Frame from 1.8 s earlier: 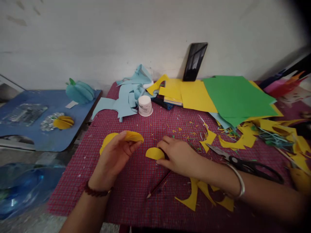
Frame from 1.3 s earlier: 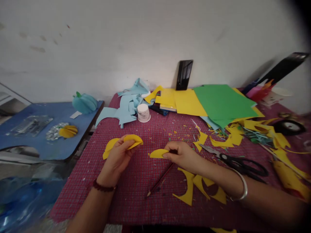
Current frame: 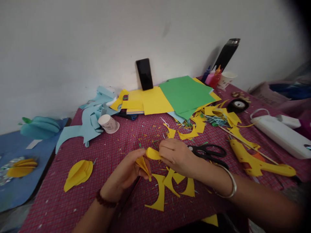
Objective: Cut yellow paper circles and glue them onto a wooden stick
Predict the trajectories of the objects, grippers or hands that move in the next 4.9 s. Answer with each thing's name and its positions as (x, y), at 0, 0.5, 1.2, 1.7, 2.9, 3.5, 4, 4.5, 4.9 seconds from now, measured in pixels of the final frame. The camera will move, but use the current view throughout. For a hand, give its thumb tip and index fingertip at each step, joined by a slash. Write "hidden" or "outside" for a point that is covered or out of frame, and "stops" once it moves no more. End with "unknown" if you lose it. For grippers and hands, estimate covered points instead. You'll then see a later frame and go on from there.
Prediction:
creased yellow paper circle: (153, 154) (153, 160) (157, 158) (162, 142) (158, 141) (159, 143) (161, 144) (160, 146) (159, 148)
creased yellow paper circle: (143, 166) (148, 173) (148, 173) (143, 151) (132, 145) (140, 150) (152, 154) (139, 149) (138, 150)
left hand: (145, 150)/(150, 160) (155, 160)/(153, 163) (152, 155)/(152, 168) (141, 152)/(140, 148) (135, 145)/(131, 141) (140, 146)/(137, 147) (149, 153)/(146, 156) (144, 152)/(139, 150) (145, 151)/(139, 148)
right hand: (159, 154)/(162, 161) (158, 161)/(158, 164) (158, 157)/(156, 149) (167, 143)/(163, 147) (163, 144)/(156, 135) (161, 145)/(157, 127) (158, 148)/(159, 149) (157, 147)/(158, 145) (156, 150)/(156, 148)

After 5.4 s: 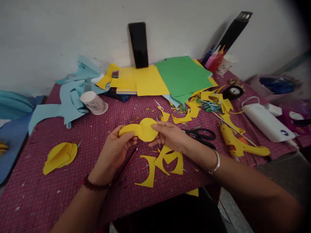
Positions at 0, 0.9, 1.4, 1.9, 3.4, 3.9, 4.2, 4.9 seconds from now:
creased yellow paper circle: (148, 129) (149, 130) (149, 131) (149, 131) (159, 122) (151, 140) (149, 141) (148, 138)
creased yellow paper circle: (131, 130) (141, 135) (138, 133) (138, 134) (136, 137) (143, 144) (143, 142) (143, 141)
left hand: (136, 132)/(131, 127) (135, 131)/(140, 132) (133, 131)/(139, 131) (132, 130)/(139, 132) (135, 131)/(132, 133) (145, 140)/(144, 128) (144, 137)/(137, 124) (143, 137)/(140, 137)
right hand: (151, 126)/(145, 126) (146, 135)/(142, 131) (147, 135)/(143, 131) (147, 136)/(142, 130) (153, 123)/(156, 119) (143, 138)/(145, 142) (145, 138)/(144, 141) (148, 133)/(144, 136)

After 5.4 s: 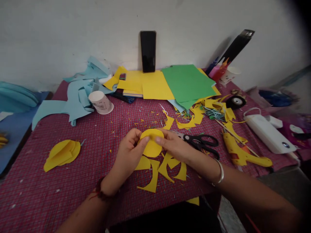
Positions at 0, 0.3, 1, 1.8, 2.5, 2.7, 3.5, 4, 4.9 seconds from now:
creased yellow paper circle: (152, 142) (153, 145) (157, 135) (157, 140) (155, 134) (154, 135) (152, 141) (151, 146) (152, 145)
left hand: (148, 137)/(143, 143) (152, 140)/(152, 146) (138, 164)/(138, 167) (145, 151)/(154, 146) (137, 143)/(148, 131) (128, 132)/(132, 133) (147, 139)/(145, 144) (147, 139)/(142, 149) (139, 134)/(145, 146)
right hand: (153, 138)/(148, 138) (150, 147)/(147, 143) (154, 133)/(152, 132) (153, 139)/(148, 136) (157, 132)/(151, 132) (156, 132)/(151, 134) (152, 139)/(148, 140) (153, 146)/(149, 144) (151, 142)/(156, 141)

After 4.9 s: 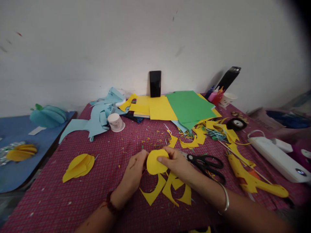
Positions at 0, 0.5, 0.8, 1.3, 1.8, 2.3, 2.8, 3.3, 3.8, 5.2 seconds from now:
creased yellow paper circle: (157, 162) (161, 156) (161, 156) (165, 159) (160, 162) (161, 160) (161, 161) (158, 165) (169, 147) (164, 148)
yellow paper circle: (80, 166) (80, 166) (80, 166) (80, 166) (79, 166) (77, 167) (124, 150) (149, 163) (144, 154) (141, 154)
left hand: (147, 151)/(151, 163) (155, 159)/(152, 168) (154, 156)/(153, 162) (150, 177)/(152, 176) (73, 166)/(73, 160) (80, 153)/(75, 144) (115, 148)/(119, 147) (136, 153)/(149, 148) (138, 152)/(135, 157) (137, 153)/(136, 156)
right hand: (156, 159)/(161, 158) (159, 154)/(161, 152) (159, 154)/(162, 154) (159, 157)/(160, 154) (156, 161)/(157, 157) (157, 159)/(159, 156) (157, 161)/(155, 156) (156, 165)/(158, 164) (167, 146)/(167, 144) unknown

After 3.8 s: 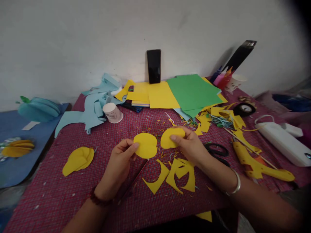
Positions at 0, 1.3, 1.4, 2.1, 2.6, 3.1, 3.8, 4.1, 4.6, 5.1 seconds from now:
creased yellow paper circle: (172, 137) (166, 138) (166, 138) (169, 141) (164, 143) (159, 145) (158, 147) (159, 148) hidden hidden
yellow paper circle: (145, 146) (142, 146) (146, 145) (155, 142) (156, 144) (158, 143) (157, 146) (158, 147) (160, 156) (153, 147)
left hand: (139, 144)/(136, 149) (138, 145)/(136, 148) (140, 145)/(139, 150) (154, 149)/(150, 157) (155, 150)/(150, 159) (156, 151)/(147, 153) (140, 145)/(149, 149) (142, 145)/(150, 149) (156, 154)/(154, 155) (149, 147)/(149, 149)

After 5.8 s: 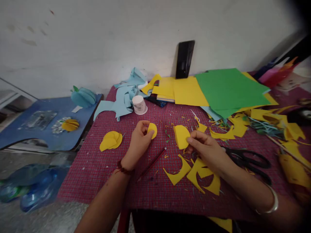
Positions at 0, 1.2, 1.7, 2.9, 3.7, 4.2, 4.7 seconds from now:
creased yellow paper circle: (152, 131) (150, 125) (151, 127) (151, 127) (150, 125) (151, 128) (148, 126)
yellow paper circle: (182, 137) (189, 132) (180, 142) (180, 150) (172, 111) (168, 120) (171, 119)
left hand: (156, 129)/(152, 124) (150, 126)/(146, 131) (181, 145)/(182, 148) (182, 158)/(180, 149) (151, 121)/(148, 122) (151, 128)/(152, 128) (105, 146)/(109, 138)
right hand: (188, 137)/(192, 142) (189, 135)/(198, 140) (185, 149)/(190, 153) (189, 159)/(193, 167) (176, 116)/(177, 118) (176, 120)/(168, 115) (149, 132)/(143, 133)

